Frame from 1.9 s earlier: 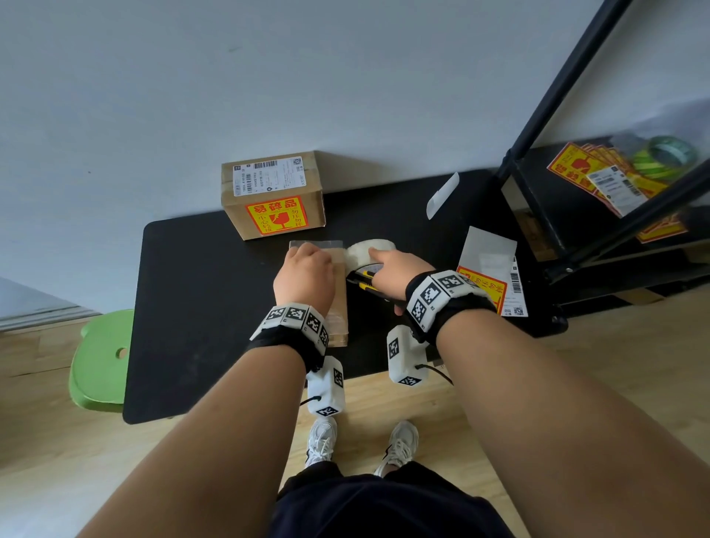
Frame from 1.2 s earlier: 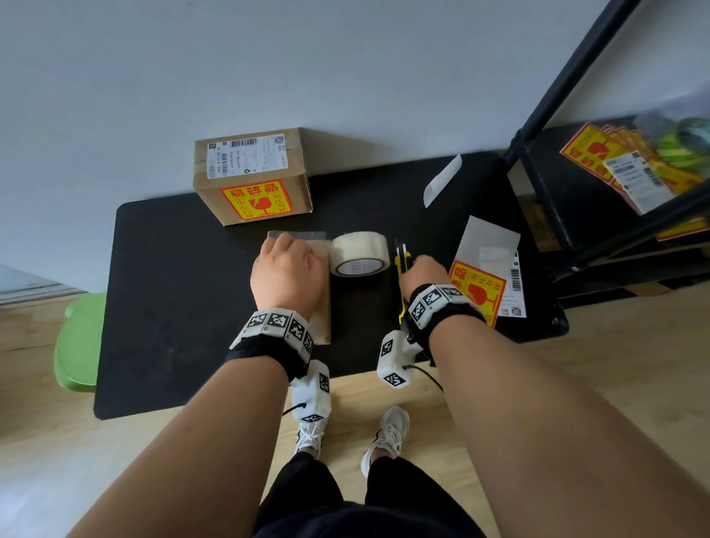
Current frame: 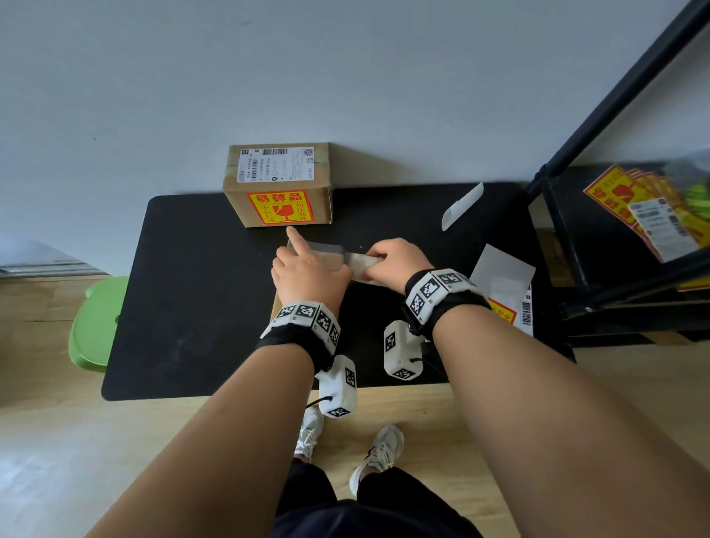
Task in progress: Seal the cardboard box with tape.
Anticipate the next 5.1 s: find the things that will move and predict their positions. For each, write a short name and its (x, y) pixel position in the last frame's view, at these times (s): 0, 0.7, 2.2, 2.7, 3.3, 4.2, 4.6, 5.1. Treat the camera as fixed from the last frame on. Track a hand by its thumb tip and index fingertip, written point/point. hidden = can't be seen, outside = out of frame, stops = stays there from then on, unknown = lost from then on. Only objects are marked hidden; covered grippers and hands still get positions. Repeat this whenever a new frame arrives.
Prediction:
small plain cardboard box: (311, 286) (307, 286) (295, 294) (296, 296) (299, 299) (306, 294) (285, 278) (282, 273)
clear tape roll: (367, 268) (401, 263) (408, 270) stops
left hand: (342, 264)/(284, 228) (345, 266)/(289, 228) (297, 263)/(298, 240) (300, 263)/(289, 238) (301, 261)/(310, 246) (289, 260)/(281, 258) (264, 269)/(247, 277) (330, 284)/(316, 234)
right hand: (363, 273)/(362, 265) (397, 274)/(397, 276) (336, 268)/(336, 254) (337, 265)/(346, 247) (338, 263)/(326, 249) (343, 263)/(351, 282) (329, 276)/(342, 266) (353, 263)/(361, 258)

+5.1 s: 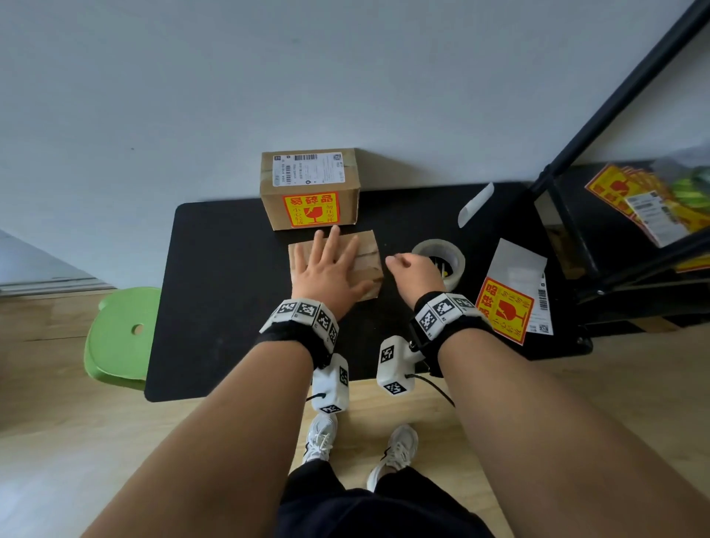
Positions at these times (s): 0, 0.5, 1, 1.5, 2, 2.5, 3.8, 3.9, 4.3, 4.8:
small plain cardboard box: (339, 264) (345, 263) (316, 263) (316, 263) (316, 263) (316, 263) (316, 263) (316, 263) (316, 263) (360, 255)
clear tape roll: (439, 263) (438, 262) (439, 240) (423, 228) (421, 243) (432, 259) (417, 301) (411, 301) (401, 299) (401, 303)
left hand: (372, 277)/(355, 231) (382, 277)/(363, 235) (389, 246)/(380, 225) (406, 211)/(406, 211) (398, 221)/(404, 222) (405, 204)/(407, 209) (361, 208)/(364, 212) (358, 206)/(361, 212) (358, 211)/(355, 214) (359, 222)/(359, 227)
right hand: (391, 256)/(394, 253) (424, 291)/(426, 280) (435, 254)/(432, 252) (426, 240)/(422, 243) (427, 239)/(421, 242) (443, 219)/(455, 250) (408, 263)/(430, 273) (402, 261)/(425, 274) (392, 262)/(413, 282) (390, 264)/(417, 279)

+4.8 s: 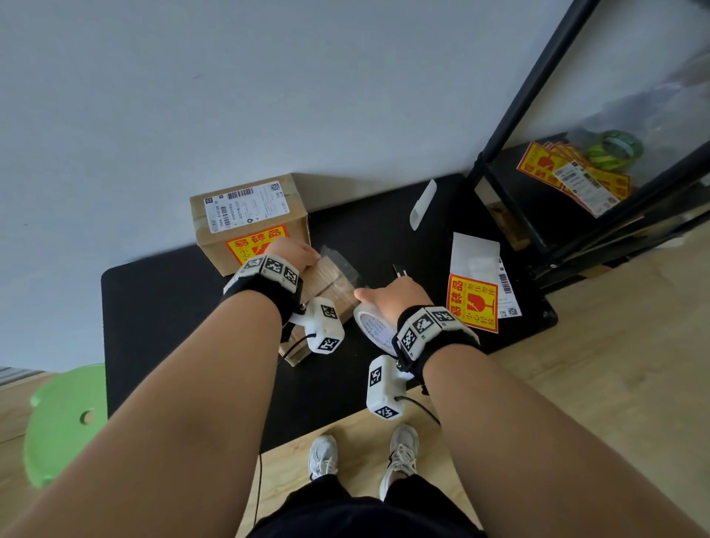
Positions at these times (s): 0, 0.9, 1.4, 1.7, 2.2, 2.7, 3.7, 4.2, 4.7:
small plain cardboard box: (325, 293) (325, 312) (331, 309) (336, 311) (341, 309) (345, 313) (352, 313) (362, 326) (357, 324)
clear tape roll: (376, 325) (380, 319) (372, 312) (367, 274) (377, 261) (374, 269) (392, 272) stops
yellow and black utility knife: (399, 273) (399, 273) (399, 273) hidden hidden hidden (419, 279) (387, 288) (376, 280)
left hand: (314, 252)/(314, 255) (316, 276)/(317, 269) (313, 275)/(316, 269) (306, 274)/(298, 274) (309, 274)/(305, 273) (309, 274)/(310, 281) (309, 277)/(290, 275) (337, 290)/(341, 274) (335, 291)/(342, 279)
right hand: (356, 289)/(387, 298) (369, 295)/(378, 309) (367, 300)/(371, 308) (358, 267)/(372, 256) (370, 268)/(346, 267) (380, 276)/(360, 267) (420, 291)/(431, 279) (380, 293)/(380, 290) (373, 289)/(374, 291)

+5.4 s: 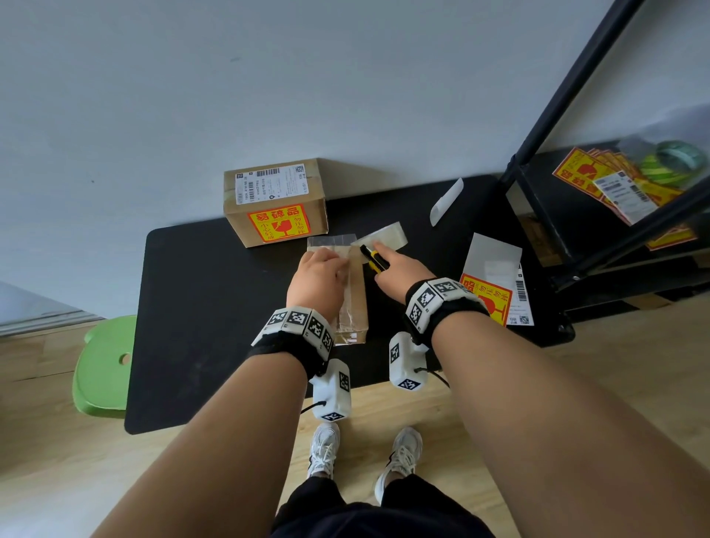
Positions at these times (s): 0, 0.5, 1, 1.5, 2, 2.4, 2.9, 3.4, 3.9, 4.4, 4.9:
clear tape roll: (382, 241) (383, 240) (384, 240) (386, 243) (386, 248) (386, 248) (380, 244) (402, 226) (421, 257) (427, 258) (427, 258)
yellow and black utility knife: (376, 261) (383, 260) (381, 262) (392, 263) (429, 257) (423, 281) (421, 276) (419, 271) stops
left hand: (338, 265)/(346, 259) (340, 265)/(347, 258) (336, 269)/(345, 258) (339, 263)/(345, 257) (346, 263)/(346, 266) (346, 265)/(347, 272) (345, 264)/(345, 268) (345, 260)/(348, 253) (345, 260)/(350, 255) (305, 257)/(305, 246) (314, 261)/(321, 252)
right hand: (382, 277)/(372, 239) (386, 273)/(376, 238) (384, 273)/(375, 238) (393, 272)/(378, 245) (431, 264)/(434, 243) (419, 302)/(432, 261) (375, 258)/(371, 251) (400, 246)/(393, 237) (417, 280)/(411, 268) (380, 247)/(376, 245) (354, 257)/(351, 250)

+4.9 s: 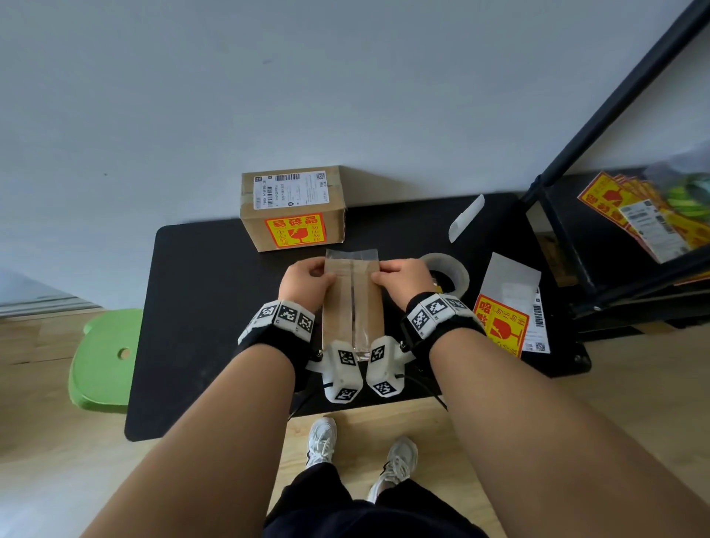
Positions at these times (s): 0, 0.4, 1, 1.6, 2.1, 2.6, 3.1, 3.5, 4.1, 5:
small plain cardboard box: (352, 304) (354, 304) (355, 304) (355, 305) (355, 308) (358, 311) (348, 275) (347, 267) (352, 265) (342, 268)
clear tape roll: (444, 275) (444, 275) (444, 275) (444, 275) (444, 275) (444, 275) (444, 275) (444, 275) (437, 284) (549, 310)
left hand: (331, 274)/(339, 265) (333, 277)/(339, 264) (333, 267)/(340, 251) (331, 277)/(342, 263) (344, 269)/(343, 262) (340, 271)/(331, 268) (312, 272)/(301, 283) (313, 271)/(315, 275) (347, 270)/(337, 239) (474, 349)/(477, 332)
right hand: (373, 273)/(370, 265) (372, 271)/(360, 265) (371, 270)/(358, 254) (370, 265)/(358, 260) (371, 266)/(363, 261) (369, 274)/(380, 287) (373, 291)/(383, 284) (377, 272)/(378, 270) (440, 277)/(431, 282) (526, 333)/(522, 335)

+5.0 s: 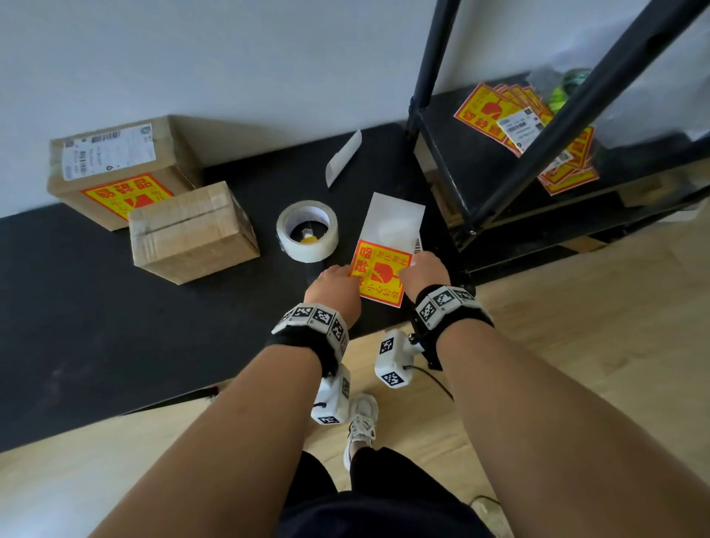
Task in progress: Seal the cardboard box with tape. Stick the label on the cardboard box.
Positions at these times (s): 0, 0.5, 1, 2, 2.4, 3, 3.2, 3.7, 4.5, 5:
yellow and red fragile sticker: (380, 273) (372, 269) (375, 265) (346, 198) (336, 204) (362, 189) (368, 180) (376, 159) (385, 137) (351, 144)
white sticker backing sheet: (390, 230) (365, 218) (367, 214) (306, 154) (325, 156) (313, 154) (310, 149) (294, 113) (309, 150) (310, 131)
left hand: (350, 296)/(358, 278) (348, 295)/(358, 277) (344, 292)/(360, 277) (323, 188)/(319, 194) (334, 189)/(335, 202) (311, 180)/(316, 197) (283, 163)/(295, 180) (245, 102)/(257, 119) (280, 136)/(279, 144) (332, 165)/(324, 146)
right hand: (406, 271)/(406, 273) (381, 269)/(378, 265) (394, 263)/(391, 255) (348, 199)/(352, 205) (329, 198)/(347, 227) (387, 204)/(385, 218) (396, 198)/(392, 211) (409, 174)/(413, 187) (394, 147)/(392, 149) (362, 146)/(364, 162)

